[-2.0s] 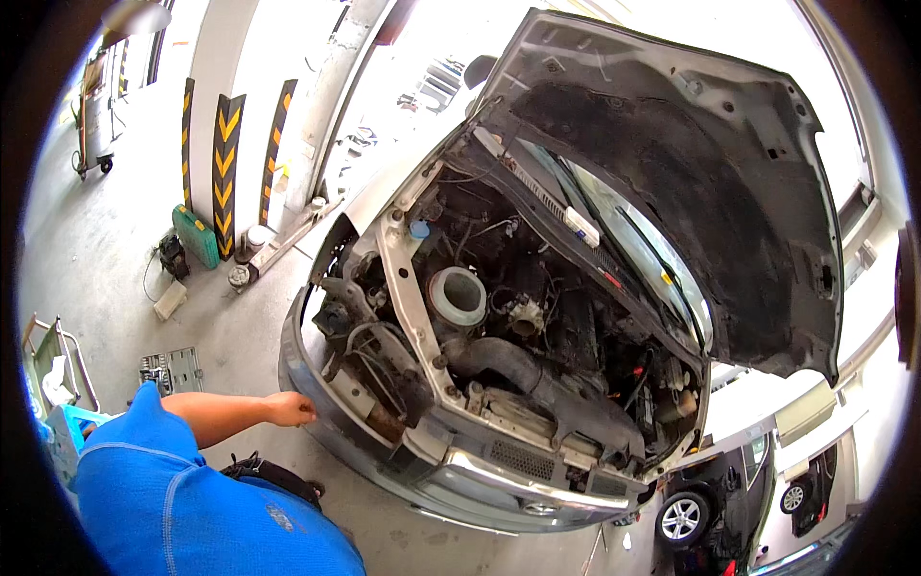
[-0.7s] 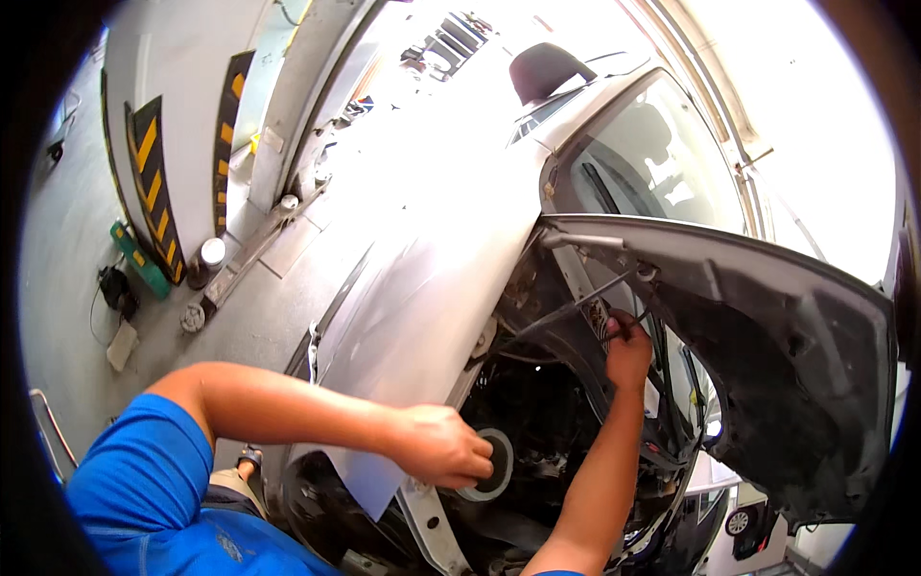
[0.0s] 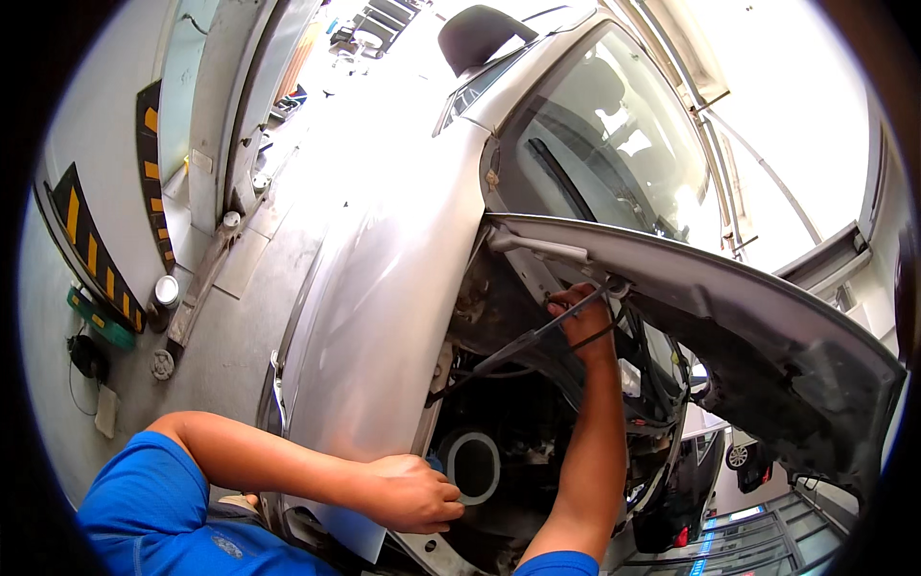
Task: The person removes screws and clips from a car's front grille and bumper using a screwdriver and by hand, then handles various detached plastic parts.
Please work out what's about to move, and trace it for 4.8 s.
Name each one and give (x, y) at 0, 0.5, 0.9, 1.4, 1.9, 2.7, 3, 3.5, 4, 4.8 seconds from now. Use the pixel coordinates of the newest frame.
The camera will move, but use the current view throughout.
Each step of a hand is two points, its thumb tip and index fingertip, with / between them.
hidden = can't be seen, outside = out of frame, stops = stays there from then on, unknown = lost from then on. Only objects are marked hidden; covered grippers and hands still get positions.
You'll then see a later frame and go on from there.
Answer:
right hand: (552, 310)/(555, 298) (553, 289)/(554, 285) (555, 281)/(556, 276) (597, 307)/(597, 301) (627, 358)/(624, 349) (556, 309)/(561, 304) (553, 304)/(558, 301) (606, 333)/(603, 333) (609, 413)/(609, 406) (551, 308)/(558, 305)

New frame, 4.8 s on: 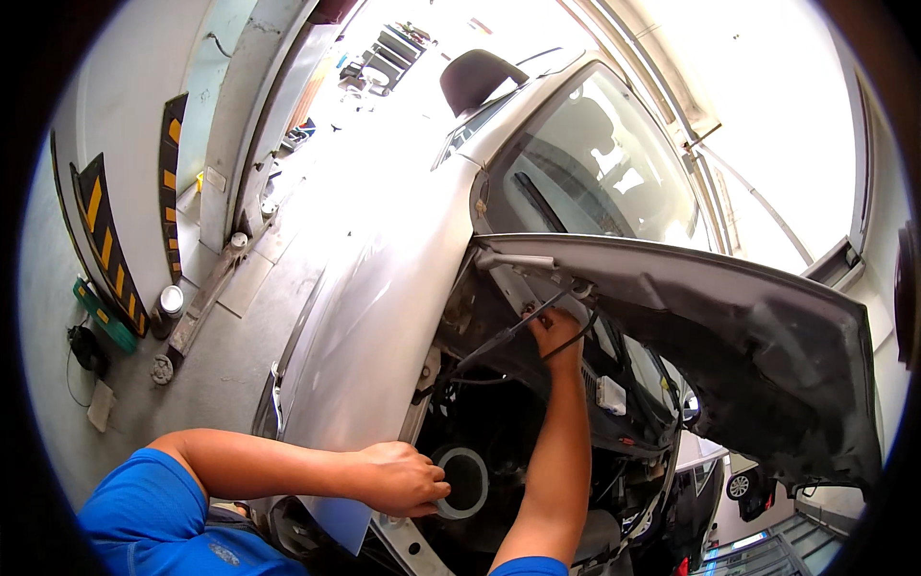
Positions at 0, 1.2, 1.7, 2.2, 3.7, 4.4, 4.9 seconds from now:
small metal bolt: (545, 320) outside outside outside outside outside outside
left hand: (434, 509)/(430, 491) outside outside outside outside outside outside
right hand: (530, 315)/(538, 313) outside outside outside outside outside outside

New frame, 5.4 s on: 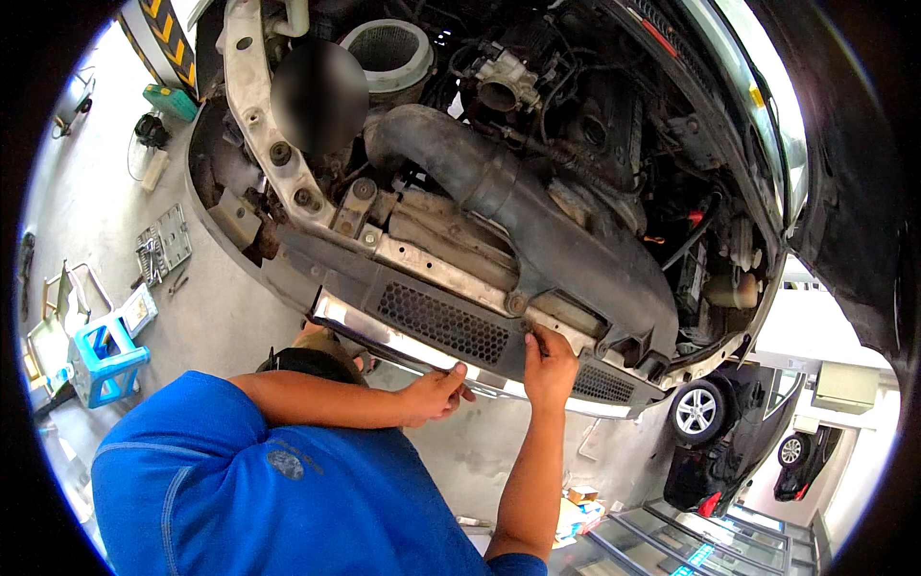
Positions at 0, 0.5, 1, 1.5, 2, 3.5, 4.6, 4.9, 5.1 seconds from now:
small metal bolt: (530, 328) (521, 327) (517, 327) (520, 323) (519, 335) hidden (624, 507) (669, 473) (700, 455)
left hand: (466, 364)/(467, 403) (464, 368)/(468, 406) (461, 377)/(468, 413) (460, 378)/(467, 414) (462, 375)/(470, 411) (518, 422)/(506, 416) (629, 505)/(624, 504) (670, 474)/(668, 473) (701, 455)/(699, 454)
right hand: (532, 337)/(539, 327) (526, 338)/(529, 328) (513, 336)/(532, 343) (519, 344)/(529, 341) (512, 343)/(531, 340) (494, 447)/(500, 438) (621, 509)/(625, 504) (607, 504)/(605, 506) (599, 521)/(594, 523)

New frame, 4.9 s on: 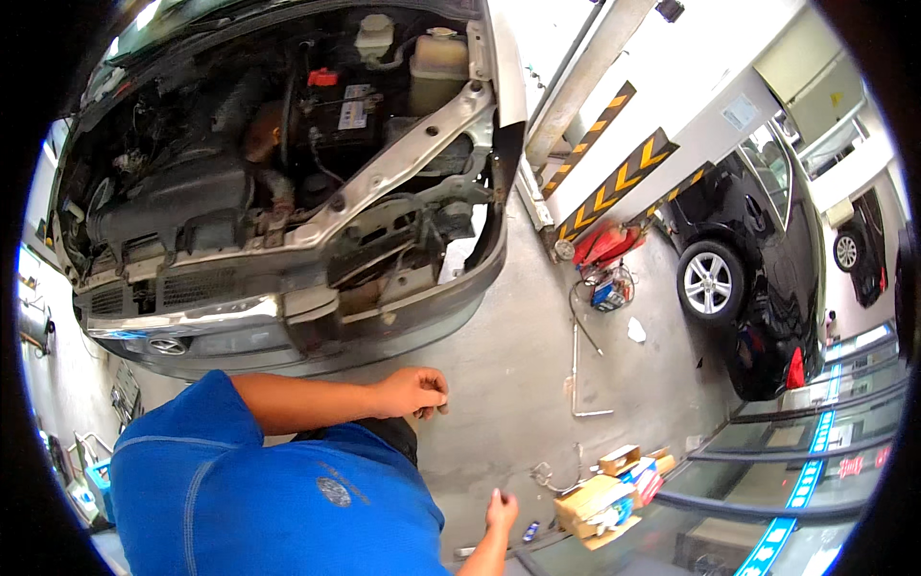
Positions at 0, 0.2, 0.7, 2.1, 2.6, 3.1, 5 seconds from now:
small metal bolt: (445, 399) (543, 329) hidden hidden hidden hidden hidden
left hand: (445, 402)/(446, 402) (542, 328)/(541, 329) (616, 247)/(612, 249) (540, 65)/(537, 67) (521, 19)/(520, 21) outside outside
right hand: (492, 492)/(494, 496) (522, 520)/(518, 525) (632, 418)/(630, 423) (588, 129)/(587, 133) (526, 56)/(526, 59) (496, 30)/(497, 34) (559, 25)/(559, 27)

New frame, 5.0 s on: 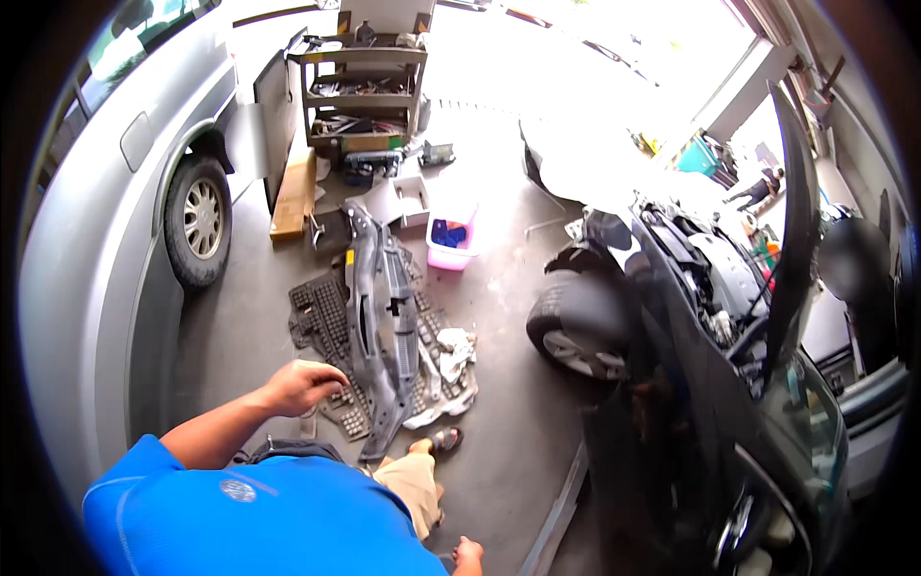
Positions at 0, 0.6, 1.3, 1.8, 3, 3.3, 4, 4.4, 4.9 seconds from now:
left hand: (323, 393)/(329, 389) (480, 227)/(476, 227) (502, 117)/(501, 119) (482, 106)/(481, 109) (489, 40)/(488, 41) (509, 39)/(509, 39) (547, 64)/(547, 65) (614, 83)/(612, 84) (627, 97)/(626, 97)
right hand: (450, 544)/(448, 549) (579, 410)/(577, 412) (583, 208)/(581, 213) (573, 160)/(572, 164) (539, 101)/(539, 105) (550, 83)/(550, 87) (589, 101)/(587, 104) (600, 117)/(597, 118) (657, 127)/(655, 128)

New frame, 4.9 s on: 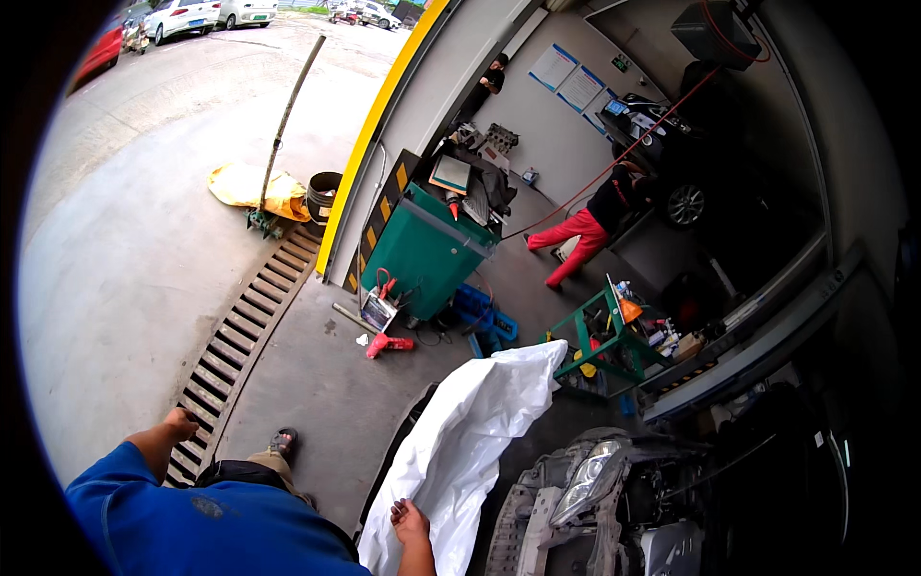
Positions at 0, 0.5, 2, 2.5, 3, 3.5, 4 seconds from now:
left hand: (197, 427)/(196, 429) (287, 307)/(286, 311) (497, 236)/(494, 239) (501, 240)/(498, 242) (496, 232)/(493, 234) stops
right hand: (407, 504)/(401, 504) (407, 477)/(403, 482) (506, 329)/(507, 335) (495, 345)/(496, 351) (502, 342)/(499, 348) (460, 363)/(457, 363) (501, 321)/(498, 325)

